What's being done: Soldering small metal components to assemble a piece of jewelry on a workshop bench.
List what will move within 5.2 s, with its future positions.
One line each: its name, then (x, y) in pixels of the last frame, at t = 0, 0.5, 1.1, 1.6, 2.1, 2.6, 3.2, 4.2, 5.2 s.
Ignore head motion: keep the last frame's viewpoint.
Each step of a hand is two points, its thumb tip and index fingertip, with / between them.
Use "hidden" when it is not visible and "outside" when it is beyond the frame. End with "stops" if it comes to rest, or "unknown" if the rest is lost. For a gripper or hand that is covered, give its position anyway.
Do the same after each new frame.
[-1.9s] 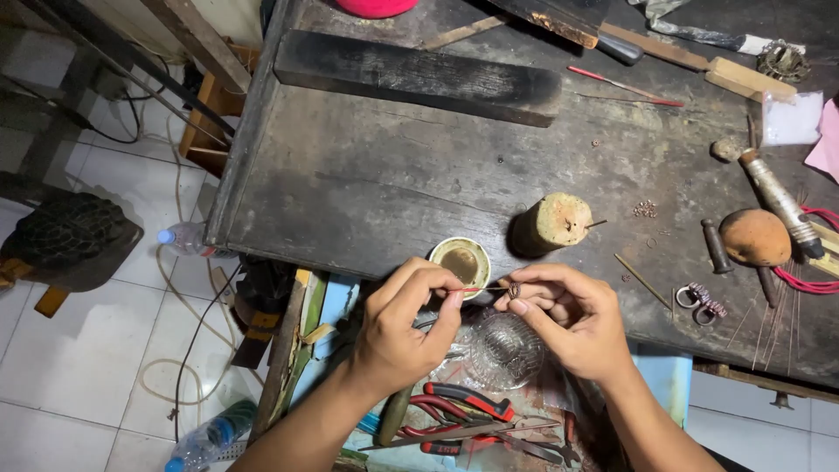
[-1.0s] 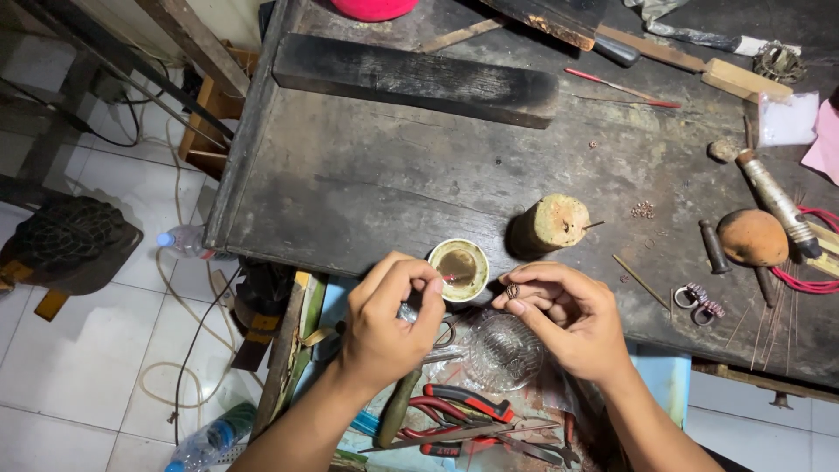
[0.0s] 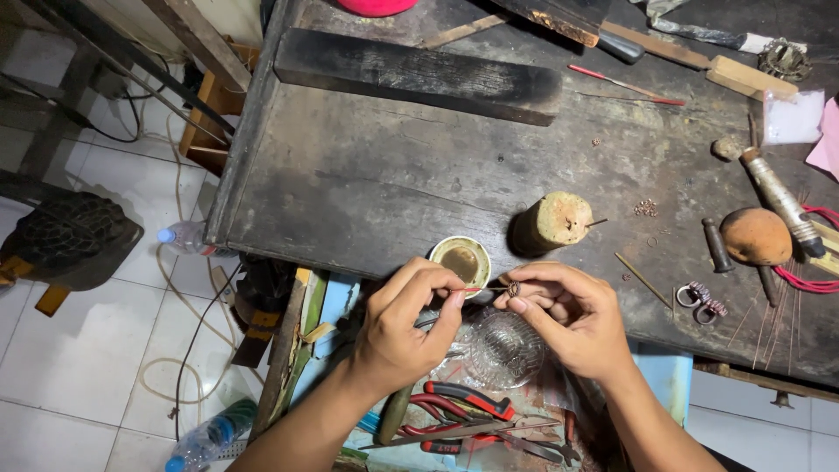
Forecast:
thin red-handled metal pick: (472, 288) (470, 287) (446, 266) (447, 266) (453, 260) stops
small ring-shaped jewelry piece: (513, 288) (514, 289) (515, 290) (515, 289) (523, 284) (532, 292) (548, 289) (543, 295) (531, 299)
blackened soldering tile: (557, 13) (557, 13) (557, 13) (557, 13) (557, 13) outside outside outside (364, 131)
left hand: (457, 292)/(462, 289) (454, 289)/(458, 288) (427, 269)/(425, 276) (424, 268)/(414, 254) (445, 219)/(441, 179) outside outside outside (355, 200)/(340, 219)
right hand: (511, 305)/(511, 280) (512, 304)/(511, 277) (518, 302)/(515, 274) (516, 302)/(514, 278) (518, 297)/(518, 270) (529, 296)/(523, 275) (532, 294)/(528, 275) (529, 300)/(523, 281) (526, 307)/(524, 286)

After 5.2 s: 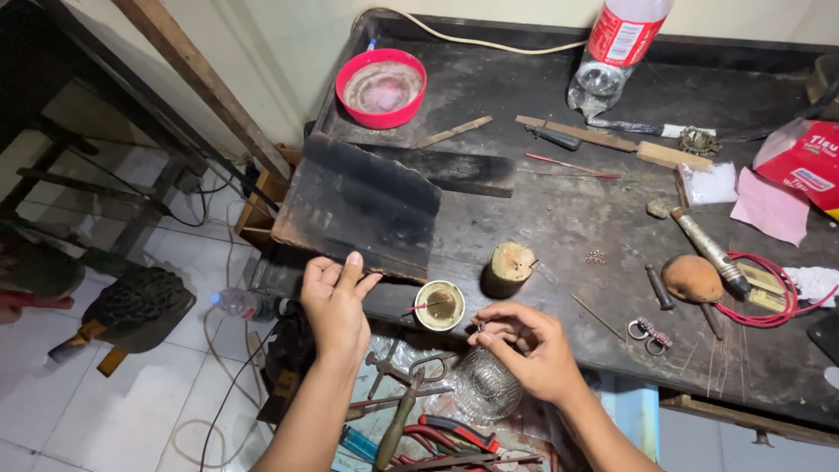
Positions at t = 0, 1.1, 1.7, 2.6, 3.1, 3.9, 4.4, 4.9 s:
small ring-shaped jewelry piece: (478, 326) (479, 324) (465, 314) hidden hidden (421, 235) stops
blackened soldering tile: (359, 207) (380, 220) stops
light blue tool drawer: (472, 413) (472, 413) (472, 413) (472, 413) (472, 413) (472, 413) (472, 413) (461, 375)
left hand: (352, 256)/(341, 271) (378, 265)/(374, 277) (360, 272)/(356, 275) (357, 270)/(344, 260) (358, 269)/(344, 259) (393, 398)/(397, 375) unknown
right hand: (481, 338)/(480, 320) (482, 336)/(481, 315) (474, 326)/(471, 307) (434, 241)/(429, 238) (437, 238)/(426, 234) (638, 340)/(644, 329) (608, 394)/(615, 375) (498, 410)/(487, 391)

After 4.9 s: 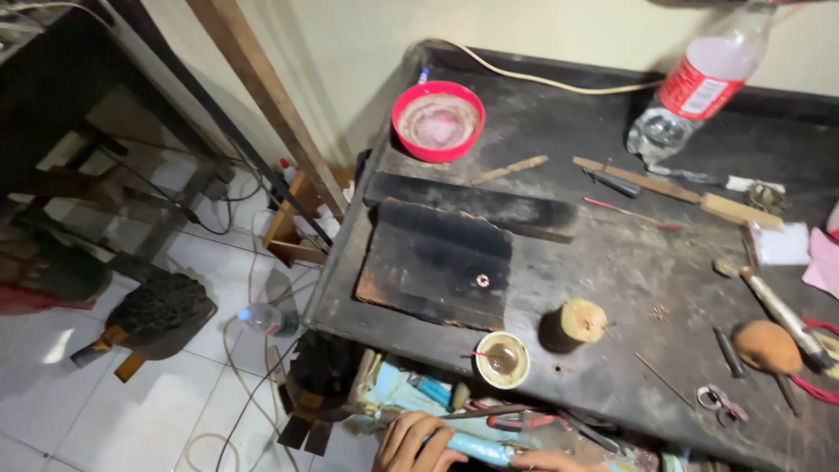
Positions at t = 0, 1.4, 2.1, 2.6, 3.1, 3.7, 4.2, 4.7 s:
gas soldering torch: hidden (417, 343) (552, 395) (545, 399) (534, 412) (523, 414) (521, 414) (457, 399)
blue lighter: (431, 389) hidden (434, 387) (471, 411) (499, 372) (518, 360) (509, 366) (419, 414)
light blue tool drawer: (511, 426) (532, 434) stops
left hand: (463, 446)/(454, 438) (383, 421)/(397, 411) (421, 381)/(413, 383) (461, 433)/(468, 395) (499, 321)/(509, 367) (504, 325)/(531, 363) (491, 329)/(523, 370) (431, 424)/(418, 395)
right hand: (550, 467)/(536, 444) (431, 455)/(415, 403) outside/(515, 451) outside/(514, 437) outside/(542, 430) outside/(525, 427) outside/(526, 435) outside/(464, 395)

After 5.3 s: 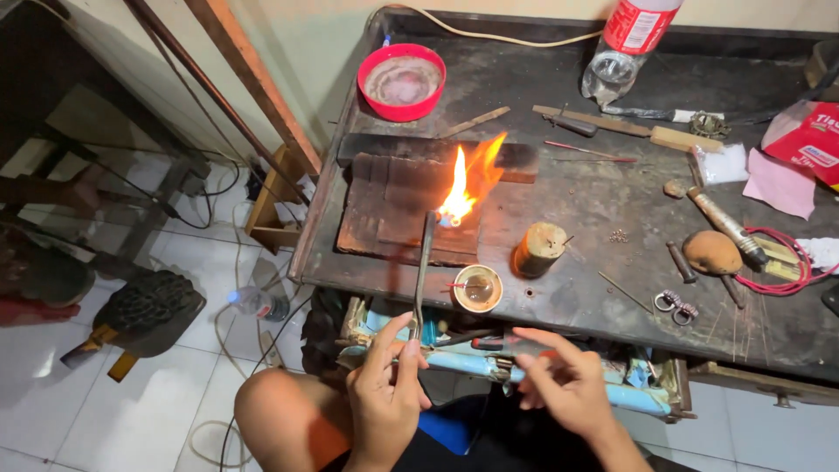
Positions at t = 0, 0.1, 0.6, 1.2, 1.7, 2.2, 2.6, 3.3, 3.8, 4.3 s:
right hand: (519, 361)/(512, 334) (534, 358)/(523, 342) (528, 358)/(514, 343) (525, 355)/(513, 341) (526, 356)/(513, 343) (521, 347)/(508, 349) (380, 333)/(368, 285) (361, 300)/(359, 238) (365, 302)/(354, 241) (372, 305)/(351, 246)

